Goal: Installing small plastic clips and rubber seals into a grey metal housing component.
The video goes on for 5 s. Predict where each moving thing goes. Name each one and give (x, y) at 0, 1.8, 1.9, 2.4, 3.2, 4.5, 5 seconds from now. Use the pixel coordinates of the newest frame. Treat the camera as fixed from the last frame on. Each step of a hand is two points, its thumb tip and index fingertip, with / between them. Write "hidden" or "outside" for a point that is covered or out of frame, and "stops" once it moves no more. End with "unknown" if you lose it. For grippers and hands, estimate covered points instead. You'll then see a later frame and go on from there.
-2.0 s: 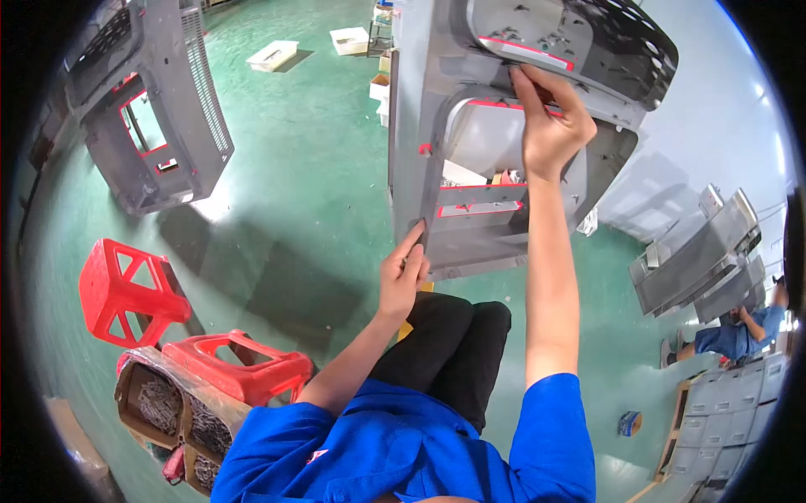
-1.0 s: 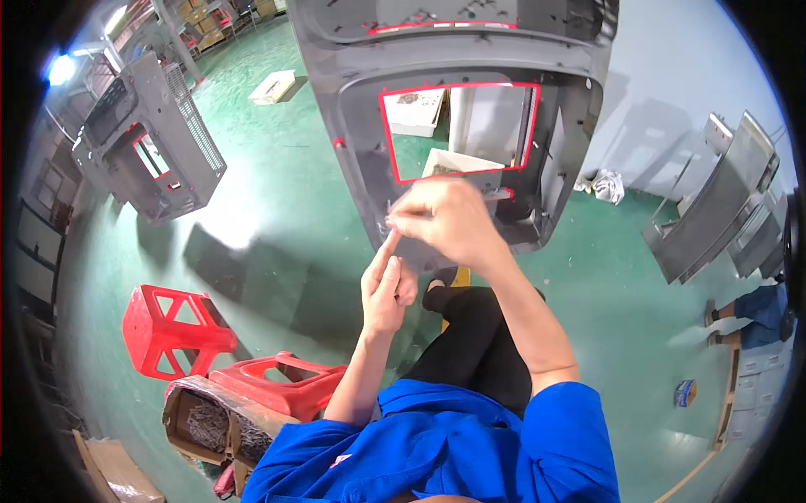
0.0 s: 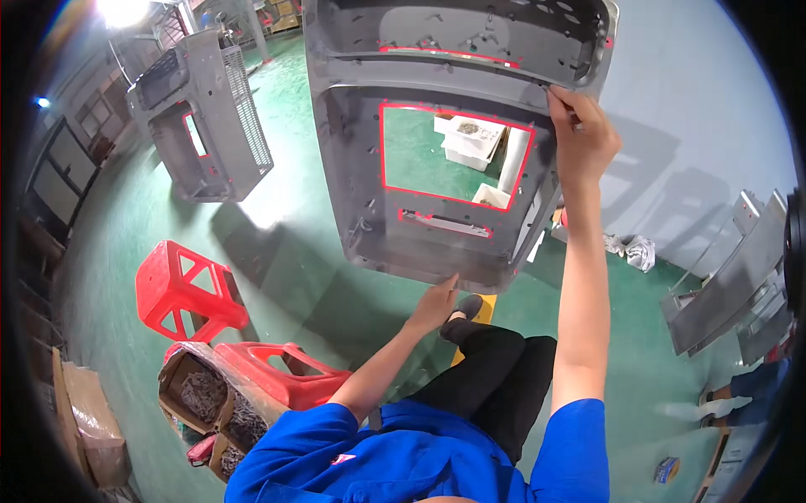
grey metal housing with red-edged window: (453, 126) (414, 137) (411, 129) (395, 118) (389, 102) (327, 135) (326, 135)
left hand: (457, 291)/(455, 273) (462, 247)/(468, 246) (456, 242)/(462, 245) (463, 243)/(464, 244) (468, 256)/(467, 269) (434, 239)/(437, 249) (431, 213)/(436, 218)
right hand: (554, 94)/(557, 93) (456, 260)/(458, 257) (451, 259)/(452, 255) (462, 255)/(467, 245) outside outside (423, 240)/(419, 230)

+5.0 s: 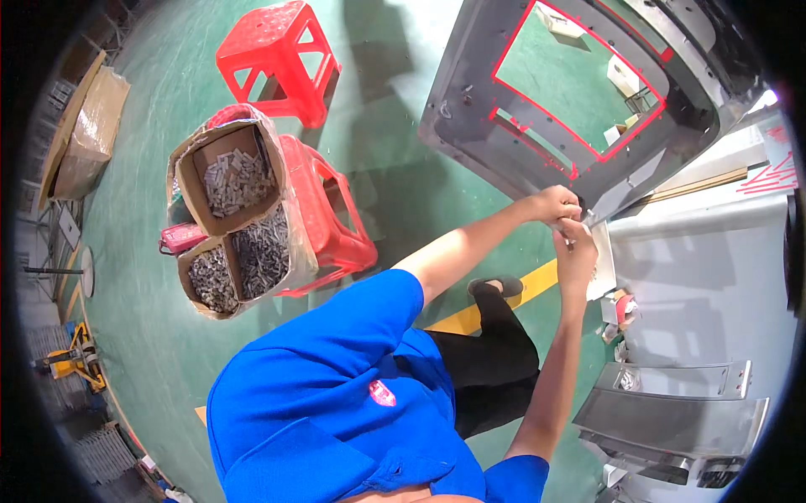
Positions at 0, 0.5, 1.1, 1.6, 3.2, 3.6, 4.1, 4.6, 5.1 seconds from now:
grey metal housing with red-edged window: (586, 75) (588, 92) (577, 56) outside stops
grey metal housing with red-edged window: (674, 425) (674, 425) (674, 425) (674, 425) (674, 425) (674, 425) (694, 324) (687, 331) (699, 323)
handful of small grey clips: hidden hidden hidden hidden (532, 324) (559, 319) (554, 318) (550, 317) (545, 316)
left hand: (577, 213)/(574, 218) (563, 209)/(566, 208) (505, 189)/(521, 164) (516, 234)/(524, 251) (548, 318)/(554, 324) (584, 296)/(588, 310) (602, 280)/(613, 261) (592, 290)/(604, 276) (567, 291)/(579, 308)
right hand: (558, 232)/(564, 220) (555, 243)/(563, 223) (558, 216)/(564, 191) (509, 265)/(511, 262) (657, 341)/(668, 344) (593, 333)/(600, 332) (744, 305)/(747, 306) (741, 312)/(742, 313) (599, 332)/(607, 328)

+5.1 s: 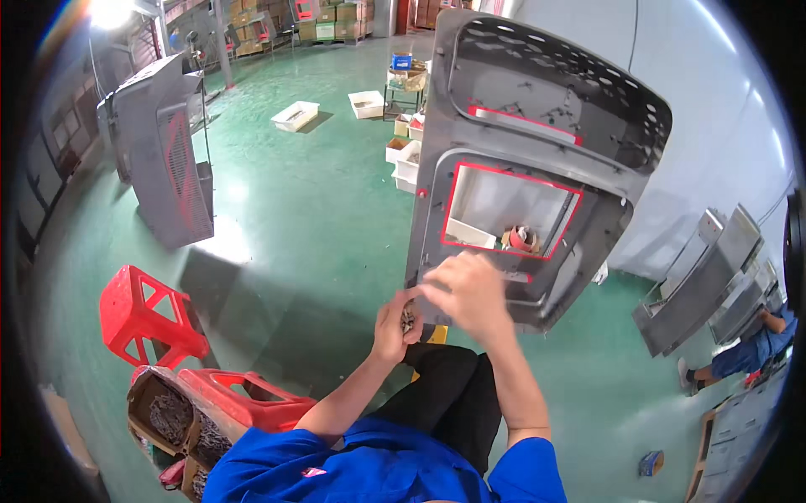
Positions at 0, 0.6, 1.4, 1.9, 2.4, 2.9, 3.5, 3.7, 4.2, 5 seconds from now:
grey metal housing with red-edged window: (526, 182) (500, 185) (451, 194) (436, 187) (416, 201) (400, 191) (400, 191) (399, 172) (360, 171) (355, 178)
handful of small grey clips: (408, 319) (435, 338) hidden hidden (457, 289) (442, 291) (422, 293) (425, 293) (422, 301) hidden
left hand: (398, 291)/(427, 289) (432, 309)/(445, 320) (430, 321)/(431, 308) (440, 317)/(446, 306) (455, 266)/(470, 281) (427, 261)/(445, 279) (428, 272)/(430, 287) (430, 273)/(433, 288) (433, 284)/(432, 299) (415, 263)/(422, 282)
right hand: (433, 286)/(437, 278) (450, 323)/(452, 316) (550, 197)/(552, 192) (548, 179)/(550, 173) (469, 292)/(471, 283) (437, 292)/(438, 289) (490, 276)/(494, 273) (494, 272)/(498, 269) (482, 263)/(485, 264) (415, 291)/(414, 284)

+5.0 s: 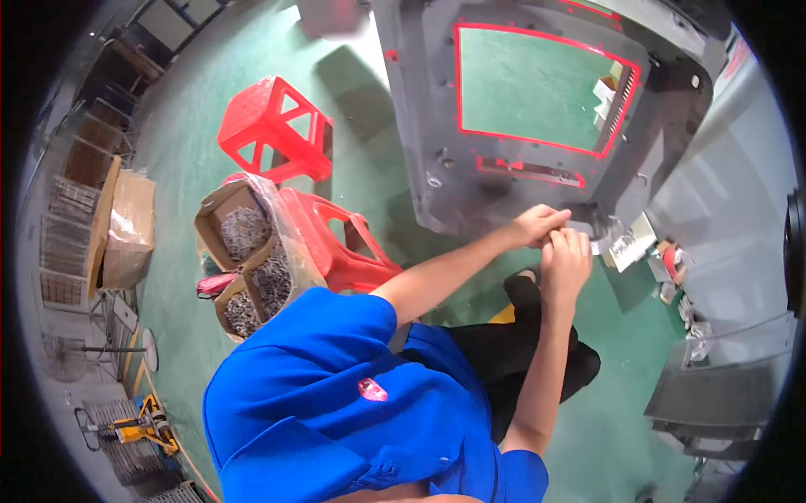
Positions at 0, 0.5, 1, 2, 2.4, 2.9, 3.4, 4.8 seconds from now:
grey metal housing with red-edged window: (548, 82) (534, 74) (513, 78) (449, 73) (444, 84) (441, 97) (448, 78) (358, 6)
left hand: (568, 211)/(561, 235) (563, 207)/(555, 231) (561, 265)/(561, 287) (399, 106)/(406, 95) (377, 129)/(381, 119) (395, 176)/(415, 176) (430, 174)/(432, 175) (451, 132)/(461, 132)
right hand: (549, 241)/(553, 234) (546, 230)/(554, 230) (568, 281)/(573, 275) (558, 317)/(561, 317) (499, 284)/(503, 282) (454, 228)/(457, 224) (450, 193)/(451, 186) (474, 178)/(482, 177)

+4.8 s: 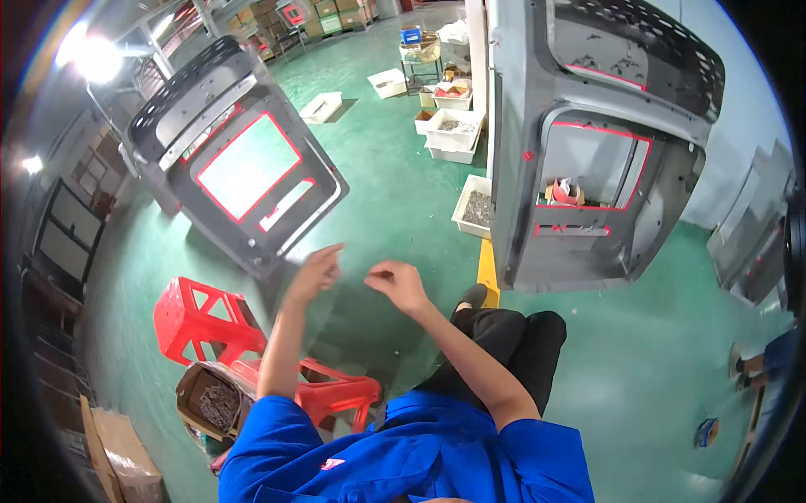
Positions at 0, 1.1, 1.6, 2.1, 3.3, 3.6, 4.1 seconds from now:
grey metal housing with red-edged window: (602, 148) (572, 130) (579, 132) (578, 134) (474, 160) (469, 169) (467, 165)
handful of small grey clips: hidden (487, 260) (485, 269) (479, 269) (443, 307) (446, 302) (429, 313)
left hand: (331, 256)/(339, 250) (487, 243)/(497, 225) (489, 245)/(504, 230) (474, 238)/(495, 233) (441, 286)/(453, 253) (440, 270)/(463, 251) (396, 264)/(444, 291)
right hand: (367, 282)/(372, 276) (502, 155)/(504, 155) (494, 176)/(504, 175) (474, 260)/(478, 258) (395, 12)/(409, 5) (405, 24)/(417, 15) (425, 302)/(421, 296)

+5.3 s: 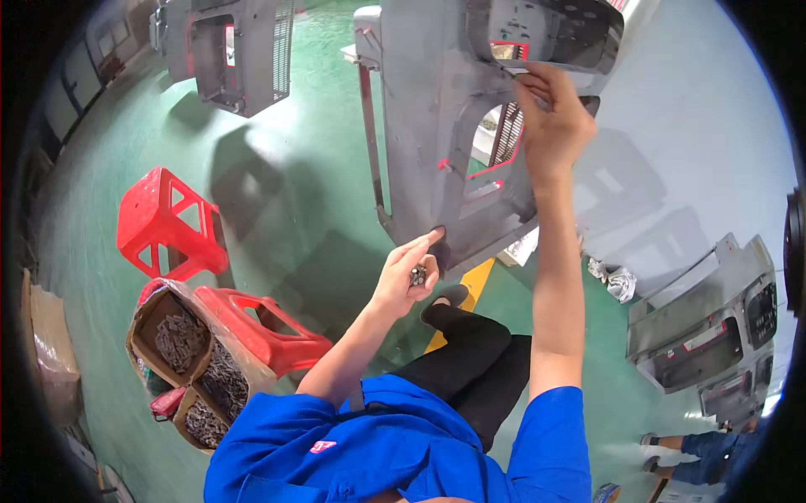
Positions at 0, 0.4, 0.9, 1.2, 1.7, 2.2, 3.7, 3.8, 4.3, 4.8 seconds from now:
grey metal housing with red-edged window: (485, 126) (468, 115) (452, 112) (435, 108) (427, 110) (415, 100) (362, 105) (351, 106) (331, 108) (368, 88)
left hand: (424, 242)/(442, 230) (412, 239)/(426, 221) (404, 226)/(428, 234) (414, 231)/(430, 244) (433, 235)/(440, 241) (374, 260)/(379, 224) (383, 266)/(377, 228) (383, 265)/(375, 228) (363, 239)/(344, 217) (403, 231)/(403, 232)
right hand: (522, 83)/(532, 65) (483, 68)/(501, 39) (428, 271)/(435, 260) (437, 274)/(440, 261) (441, 248)/(436, 241) (506, 62)/(509, 52) (450, 18)/(456, 13) (450, 19)/(456, 12) (161, 253)/(157, 250) (141, 325)/(138, 328)

